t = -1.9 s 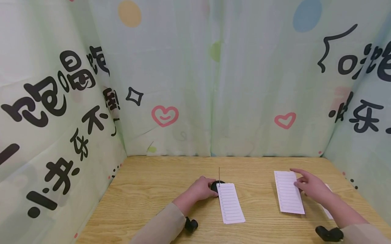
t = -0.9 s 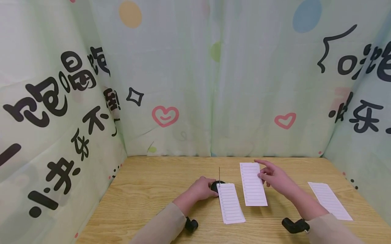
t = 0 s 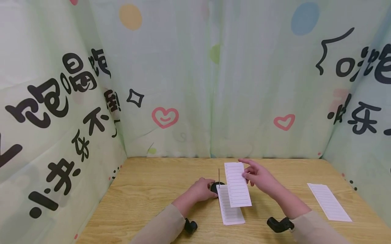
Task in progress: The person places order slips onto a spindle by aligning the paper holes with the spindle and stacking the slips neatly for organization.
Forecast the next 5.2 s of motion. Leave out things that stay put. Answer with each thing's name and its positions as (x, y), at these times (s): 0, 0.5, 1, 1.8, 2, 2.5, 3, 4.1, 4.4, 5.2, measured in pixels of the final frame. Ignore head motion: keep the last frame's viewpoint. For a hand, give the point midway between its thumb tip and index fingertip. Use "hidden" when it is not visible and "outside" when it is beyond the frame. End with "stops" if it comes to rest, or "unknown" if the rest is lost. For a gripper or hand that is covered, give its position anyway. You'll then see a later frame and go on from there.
white lined order slip: (238, 184) (234, 185) (231, 186) (230, 185) (230, 185) (230, 185) (229, 186) (230, 195) (230, 199) (231, 204)
left hand: (221, 187) (220, 177) (221, 164) (224, 166) (224, 167) (224, 167) (222, 166) (223, 175) (223, 179) (223, 185)
right hand: (245, 165) (241, 166) (238, 166) (237, 166) (237, 166) (237, 166) (236, 167) (236, 176) (235, 181) (235, 186)

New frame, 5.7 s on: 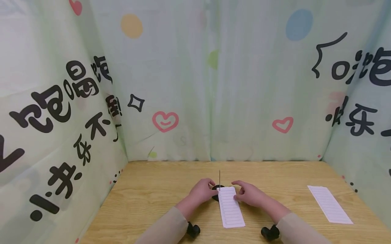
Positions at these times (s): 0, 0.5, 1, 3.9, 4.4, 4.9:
white lined order slip: (329, 204) (329, 204) (329, 204) hidden (307, 203) (282, 197)
right hand: (237, 189) (248, 189) (264, 187) unknown

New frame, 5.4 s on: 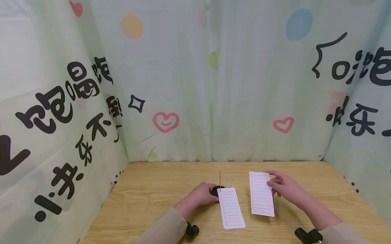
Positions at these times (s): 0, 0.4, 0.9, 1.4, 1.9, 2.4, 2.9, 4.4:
white lined order slip: (261, 194) (245, 189) (239, 189) (233, 188) (230, 188) (230, 189) (230, 189) hidden
left hand: (222, 191) (222, 191) (222, 191) (220, 179) (224, 169) stops
right hand: (269, 176) (253, 172) (247, 171) (241, 170) (239, 170) stops

